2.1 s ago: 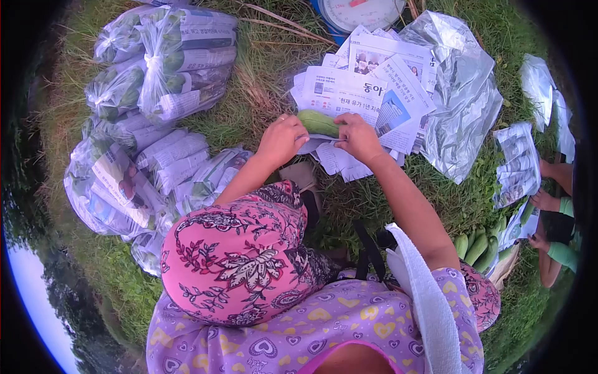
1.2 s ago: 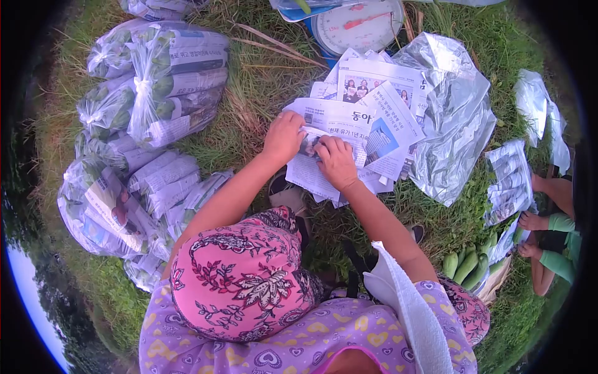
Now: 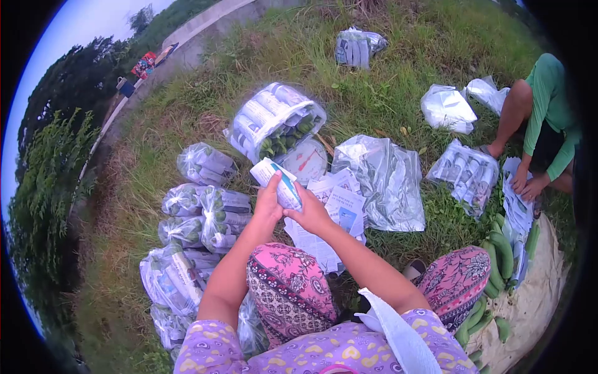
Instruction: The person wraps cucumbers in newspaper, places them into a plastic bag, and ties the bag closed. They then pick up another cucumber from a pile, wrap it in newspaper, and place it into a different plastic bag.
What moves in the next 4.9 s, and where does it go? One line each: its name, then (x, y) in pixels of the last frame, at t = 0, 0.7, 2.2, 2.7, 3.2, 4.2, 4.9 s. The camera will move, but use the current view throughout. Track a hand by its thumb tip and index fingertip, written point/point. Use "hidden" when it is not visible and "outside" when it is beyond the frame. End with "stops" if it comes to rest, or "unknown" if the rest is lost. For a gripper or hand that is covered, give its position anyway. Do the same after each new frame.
green cucumber: (281, 187) (348, 149) (268, 104) (268, 105) (281, 115) (273, 179) (313, 125)
newspaper sheet: (279, 184) (348, 146) (266, 103) (265, 103) (279, 113) (272, 177) (313, 123)
left hand: (275, 172)/(282, 174) (278, 141)/(266, 127) (255, 152)/(243, 141) (259, 150)/(247, 138) (259, 154)/(249, 143) (246, 157)/(246, 157) (249, 153)/(253, 151)
right hand: (286, 212)/(297, 182) (349, 158)/(347, 155) (262, 108)/(277, 89) (264, 110)/(275, 91) (279, 109)/(282, 109) (275, 181)/(274, 178) (308, 134)/(311, 123)

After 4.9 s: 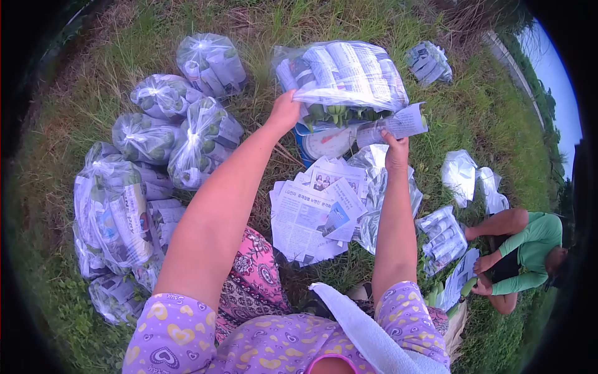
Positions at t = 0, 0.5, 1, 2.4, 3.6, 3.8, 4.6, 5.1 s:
green cucumber: (392, 127) (406, 119) (452, 155) (334, 267) (333, 249) (324, 251) (313, 234) (315, 235)
newspaper sheet: (394, 126) (408, 119) (459, 154) (333, 265) (333, 249) (324, 251) (313, 234) (315, 235)
clear plastic bag of wrapped cucumbers: (341, 82) (342, 83) (368, 127) (339, 257) (324, 257) (325, 256) stops
left hand: (299, 97)/(303, 97) (303, 82)/(306, 87) (305, 74)/(302, 83) (318, 227)/(313, 224) (317, 223)/(316, 218) (317, 223)/(316, 220) (313, 209)/(312, 208) (316, 223)/(309, 214)
right hand: (383, 133)/(390, 122) (404, 117)/(408, 109) (474, 163)/(471, 145) (330, 275)/(340, 261) (319, 247)/(322, 228) (326, 262)/(325, 232) (306, 233)/(312, 227) (320, 246)/(314, 222)

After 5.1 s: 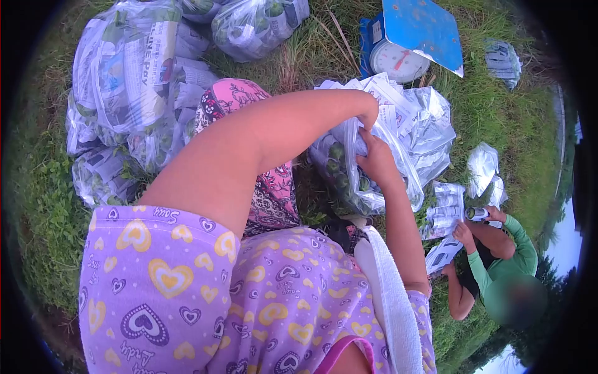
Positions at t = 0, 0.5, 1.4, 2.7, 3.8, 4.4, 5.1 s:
green cucumber: (360, 145) (355, 143) hidden hidden (353, 150) (353, 145) (349, 133)
newspaper sheet: (360, 145) (355, 143) hidden hidden (353, 150) (353, 145) (349, 133)
left hand: (365, 133)/(359, 120) (340, 129)/(336, 128) (370, 129)/(368, 127) (361, 127)/(360, 121) (341, 158)/(328, 142) (330, 145)/(324, 139) (331, 121)/(331, 120)
right hand: (361, 158)/(363, 131) (354, 154)/(358, 131) (367, 140)/(371, 134) (359, 136)/(360, 129) (349, 159)/(359, 139) (352, 157)/(358, 133) (355, 145)/(352, 121)

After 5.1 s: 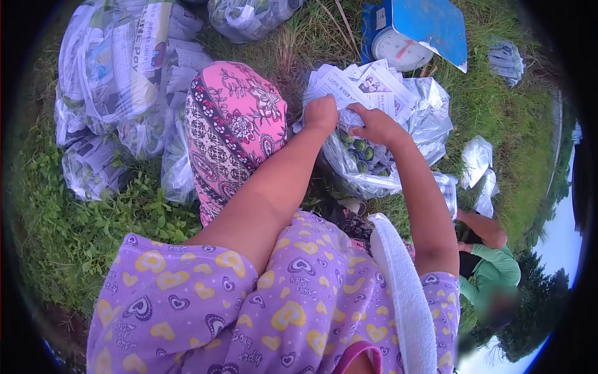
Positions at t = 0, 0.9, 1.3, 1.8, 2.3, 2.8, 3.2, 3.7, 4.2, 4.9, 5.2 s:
clear plastic bag of wrapped cucumbers: (363, 157) (359, 153) (359, 152) (356, 145) (357, 142) (355, 140) (355, 139) (361, 145) (360, 147) (384, 158) (373, 159)
left hand: (329, 107)/(329, 105) (360, 115)/(357, 113) (368, 117)/(366, 119) (376, 117)/(374, 119) (377, 119)/(376, 120) (379, 116)/(377, 119) (378, 114)/(377, 116) (378, 122)/(374, 120) (380, 124)/(374, 116) (370, 122)/(368, 106) (366, 133)/(359, 107)
right hand: (354, 132)/(351, 108) (358, 135)/(365, 117) (362, 135)/(364, 130) (363, 130)/(364, 125) (368, 140)/(370, 135) (363, 135)/(363, 129) (360, 132)/(362, 125) (359, 132)/(360, 124) (355, 127)/(358, 118) (350, 133)/(361, 124) (411, 170)/(426, 176)

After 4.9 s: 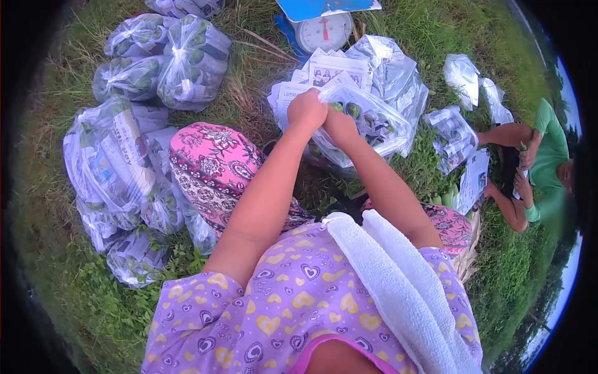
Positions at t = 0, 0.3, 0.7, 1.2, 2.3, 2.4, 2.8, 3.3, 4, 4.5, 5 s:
clear plastic bag of wrapped cucumbers: (362, 126) (353, 133) (358, 138) (367, 136) (359, 146) (359, 146) (353, 146) (356, 139) (355, 137) (361, 130) (360, 125)
left hand: (324, 104)/(316, 93) (328, 115)/(310, 99) (321, 112)/(322, 106) (319, 115)/(323, 106) (361, 137)/(356, 113) (370, 130)/(363, 111) (363, 138)/(365, 129) (368, 116)/(362, 111) (369, 119)/(361, 99) (336, 131)/(329, 108) (336, 119)/(326, 104)
right hand: (322, 125)/(327, 112) (395, 122)/(413, 118) (406, 141)/(405, 139) (416, 137)/(413, 133) (382, 141)/(386, 139) (383, 143)/(385, 136) (377, 152)/(378, 134) (382, 125)/(379, 116) (379, 122)/(380, 117) (351, 137)/(350, 130) (352, 130)/(349, 124)

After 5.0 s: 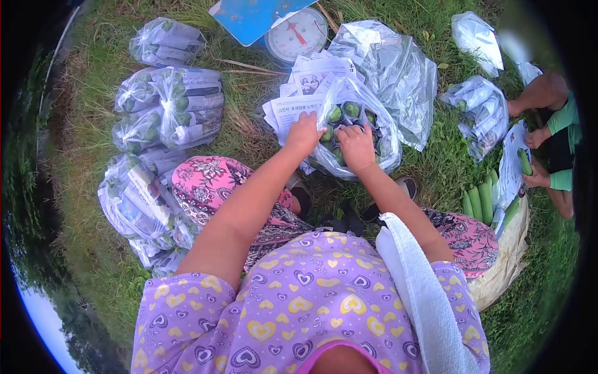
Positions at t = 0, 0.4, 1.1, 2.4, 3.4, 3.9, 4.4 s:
clear plastic bag of wrapped cucumbers: (353, 129) (348, 126) (355, 126) outside outside outside outside
left hand: (325, 129)/(313, 114) (320, 123)/(311, 112) (308, 116)/(313, 115) outside outside outside (195, 44)/(191, 45)
right hand: (343, 138)/(340, 132) (342, 137)/(337, 129) (410, 133)/(409, 131) unknown

